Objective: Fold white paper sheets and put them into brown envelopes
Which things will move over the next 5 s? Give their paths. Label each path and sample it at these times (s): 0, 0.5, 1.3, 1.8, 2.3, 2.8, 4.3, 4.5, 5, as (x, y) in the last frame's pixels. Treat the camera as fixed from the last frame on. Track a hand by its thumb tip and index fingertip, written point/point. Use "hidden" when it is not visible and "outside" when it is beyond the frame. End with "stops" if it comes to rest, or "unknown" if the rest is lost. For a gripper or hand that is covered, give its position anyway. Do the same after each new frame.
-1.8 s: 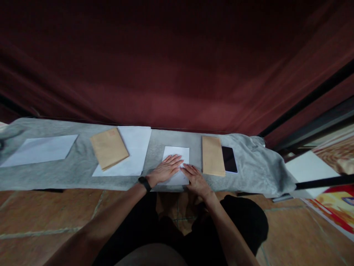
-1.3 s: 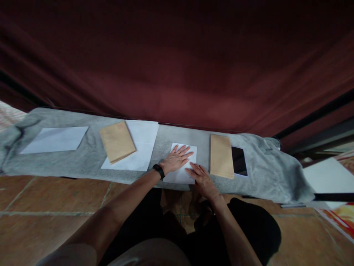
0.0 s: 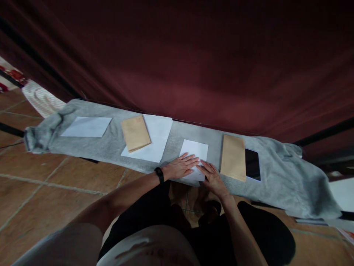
folded white paper sheet: (193, 160) (193, 161) (193, 155) (192, 154) (192, 154) (192, 153) (192, 155) (191, 153) (189, 153)
left hand: (192, 171)/(200, 163) (189, 182)/(195, 169) (182, 157)/(181, 159) (182, 155)/(181, 147) (181, 155)/(181, 148) (190, 160)/(193, 153) (187, 161)/(185, 150) stops
right hand: (206, 179)/(197, 167) (207, 178)/(196, 168) (205, 164)/(202, 164) (205, 162)/(207, 153) (200, 161)/(200, 153) (192, 165)/(193, 156) (205, 166)/(205, 157) (195, 160)/(194, 152) (197, 157)/(200, 149)

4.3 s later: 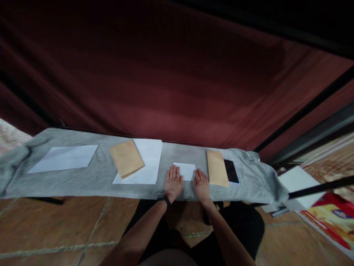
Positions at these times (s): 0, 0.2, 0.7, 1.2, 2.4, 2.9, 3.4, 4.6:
folded white paper sheet: (184, 171) (183, 170) (182, 171) (183, 170) (184, 171) (190, 163) (187, 170) (186, 169)
left hand: (180, 178)/(178, 168) (179, 178)/(178, 168) (179, 177)/(177, 167) (188, 175)/(187, 166) unknown
right hand: (197, 179)/(195, 172) (187, 176)/(185, 169) (189, 173)/(190, 165) (192, 173)/(194, 166) (183, 181)/(189, 171) (193, 168)/(188, 165) (200, 177)/(200, 172) (193, 182)/(194, 174)

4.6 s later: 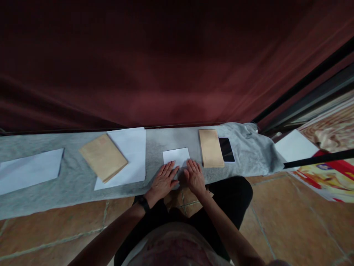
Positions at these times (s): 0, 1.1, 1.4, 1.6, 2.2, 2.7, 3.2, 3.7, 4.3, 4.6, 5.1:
left hand: (177, 181)/(179, 168) (182, 165)/(184, 156) (180, 166)/(183, 156) (180, 166)/(183, 156) (180, 166)/(183, 156) (185, 160)/(190, 153) (183, 162)/(186, 154) (172, 167)/(171, 156) (171, 167)/(170, 156) (171, 167)/(170, 156) (182, 175)/(185, 164)
right hand: (185, 171)/(185, 161) (184, 163)/(184, 153) (183, 163)/(184, 154) (183, 163)/(184, 153) (185, 174)/(185, 163) (185, 174)/(185, 163) (185, 174)/(184, 165) (186, 174)/(185, 164) (183, 161)/(184, 152) (185, 169)/(184, 158) (186, 175)/(187, 165)

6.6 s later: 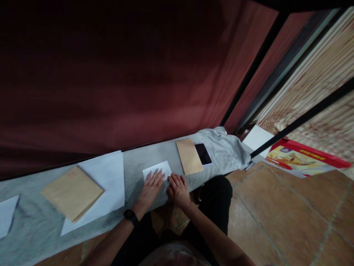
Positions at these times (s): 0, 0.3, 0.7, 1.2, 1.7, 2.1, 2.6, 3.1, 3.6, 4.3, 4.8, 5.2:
folded white paper sheet: (157, 173) (157, 174) (164, 175) (161, 180) (162, 178) (161, 177) (161, 179) (161, 179) (160, 179) (160, 178) (162, 178) (160, 172)
left hand: (154, 186)/(164, 177) (154, 187)/(162, 180) (157, 175)/(160, 176) (147, 176)/(149, 175) (152, 176)/(153, 169) (159, 182)/(154, 172) (158, 183)/(152, 173) (157, 184)/(152, 174) (165, 189)/(164, 178) (163, 183)/(162, 174) (153, 178)/(157, 171) (149, 167)/(152, 167)
right hand: (169, 188)/(168, 178) (169, 186)/(168, 177) (173, 174)/(170, 172) (172, 170)/(171, 171) (163, 181)/(163, 171) (166, 179)/(166, 169) (167, 181)/(168, 171) (168, 189)/(170, 177) (166, 183)/(165, 176) (167, 183)/(163, 174) (169, 172)/(166, 167) (167, 163)/(166, 164)

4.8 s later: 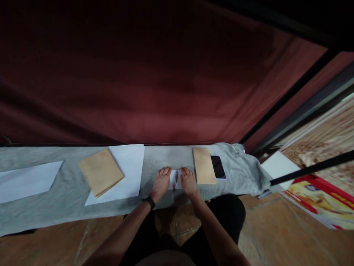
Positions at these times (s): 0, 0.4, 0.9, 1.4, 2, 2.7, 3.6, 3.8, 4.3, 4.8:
folded white paper sheet: (175, 180) (180, 173) (178, 177) (182, 176) (186, 174) (189, 175) (180, 180) (179, 183) (174, 183) (172, 180)
left hand: (168, 177)/(172, 171) (168, 165)/(170, 167) (166, 192)/(170, 189) (174, 187)/(175, 176) (181, 185)/(184, 175) (166, 186)/(164, 175) unknown
right hand: (183, 176)/(180, 170) (184, 166)/(182, 167) (183, 192)/(179, 185) (178, 191)/(179, 180) (182, 197)/(182, 187) (186, 197)/(185, 187) (178, 193)/(179, 182) (178, 193)/(179, 182) (176, 185)/(174, 177) (184, 180)/(185, 174)

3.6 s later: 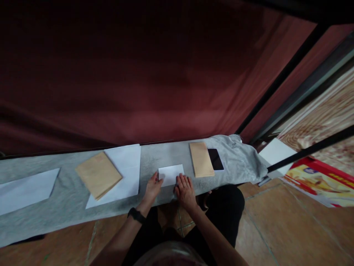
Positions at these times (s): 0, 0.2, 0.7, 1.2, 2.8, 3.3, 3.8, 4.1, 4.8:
folded white paper sheet: (171, 175) (169, 178) (159, 178) (161, 176) (156, 187) stops
brown envelope: (100, 175) (100, 175) (100, 175) (100, 175) (100, 173) (111, 178) (123, 183) (149, 180) (155, 180)
right hand: (177, 188)/(177, 177) (177, 188)/(177, 177) (174, 180)/(171, 173) (182, 175)/(182, 168) (175, 178)/(179, 169) (175, 179)/(179, 169) (176, 178)/(178, 170) (169, 182)/(167, 179) (173, 181)/(171, 179)

